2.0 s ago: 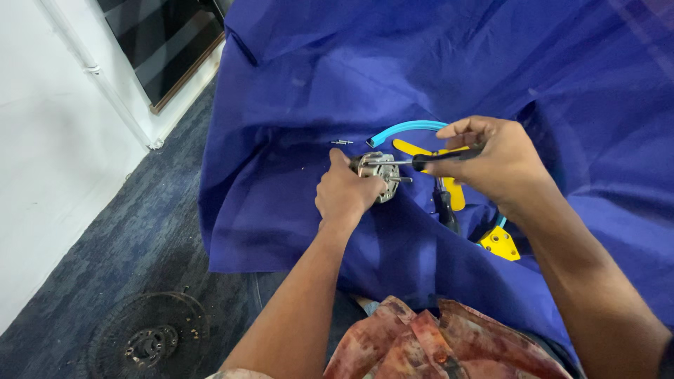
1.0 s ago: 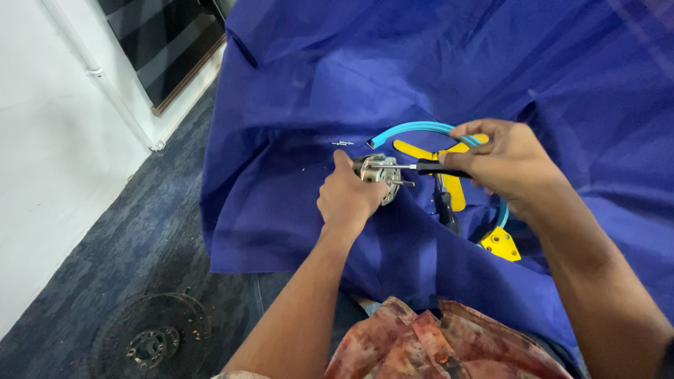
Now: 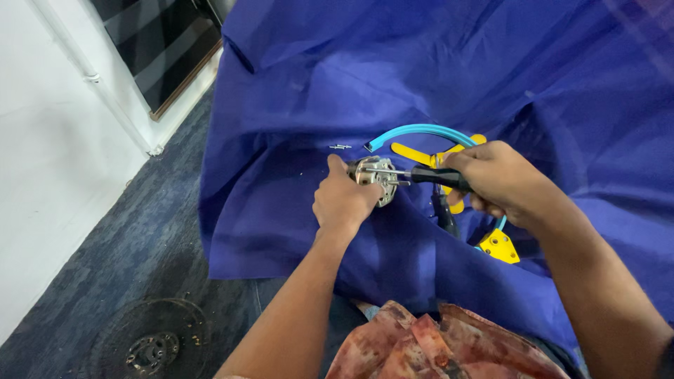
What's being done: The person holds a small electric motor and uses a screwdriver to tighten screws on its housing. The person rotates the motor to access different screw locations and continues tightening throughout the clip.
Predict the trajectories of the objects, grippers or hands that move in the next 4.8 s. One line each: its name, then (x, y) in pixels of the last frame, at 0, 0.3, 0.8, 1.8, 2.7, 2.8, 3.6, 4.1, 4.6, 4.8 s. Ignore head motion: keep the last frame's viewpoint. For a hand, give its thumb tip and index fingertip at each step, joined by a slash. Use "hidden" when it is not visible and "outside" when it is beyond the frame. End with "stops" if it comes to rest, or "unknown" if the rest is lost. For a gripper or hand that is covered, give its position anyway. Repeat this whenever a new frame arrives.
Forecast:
black-handled screwdriver: (432, 176) (430, 162) (429, 162) (432, 163) (431, 173) (431, 171) (430, 168) (430, 163) (431, 162) (432, 168)
right hand: (451, 164)/(440, 171) (440, 171)/(442, 138) (438, 169)/(444, 122) (444, 175)/(449, 135) (452, 154)/(442, 158) (446, 160)/(447, 142) (436, 170)/(450, 137) (438, 175)/(441, 132) (441, 163)/(448, 132) (439, 152)/(453, 153)

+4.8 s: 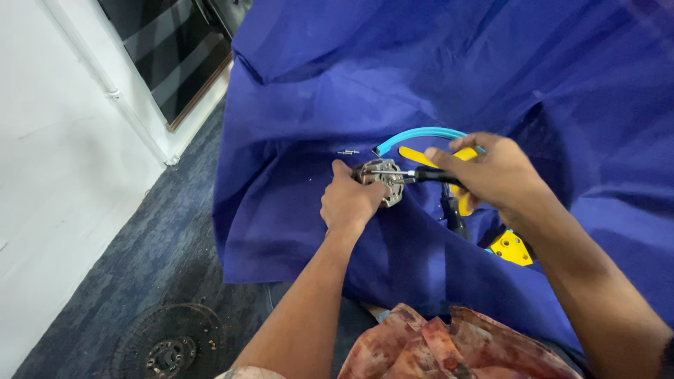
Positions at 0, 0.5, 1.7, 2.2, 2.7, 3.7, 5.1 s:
black-handled screwdriver: (432, 174) (432, 173) (432, 172) (431, 171) (432, 178) (436, 166) (442, 159)
right hand: (437, 158)/(452, 158) (437, 175)/(448, 141) (429, 174)/(440, 144) (436, 182)/(440, 157) (448, 168)/(446, 165) (455, 169)/(455, 156) (466, 153)/(475, 137)

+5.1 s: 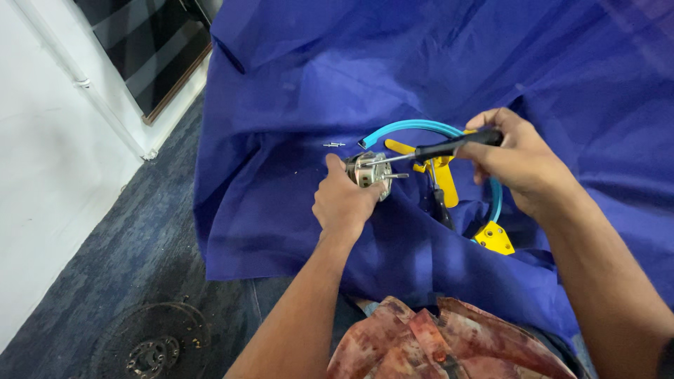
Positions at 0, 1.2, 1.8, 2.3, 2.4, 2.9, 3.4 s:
right hand: (458, 145)/(467, 128) (455, 137)/(466, 120) (456, 139)/(461, 123) (455, 137)/(465, 110) (449, 129)/(461, 117) (451, 133)/(455, 124) (453, 135)/(462, 136)

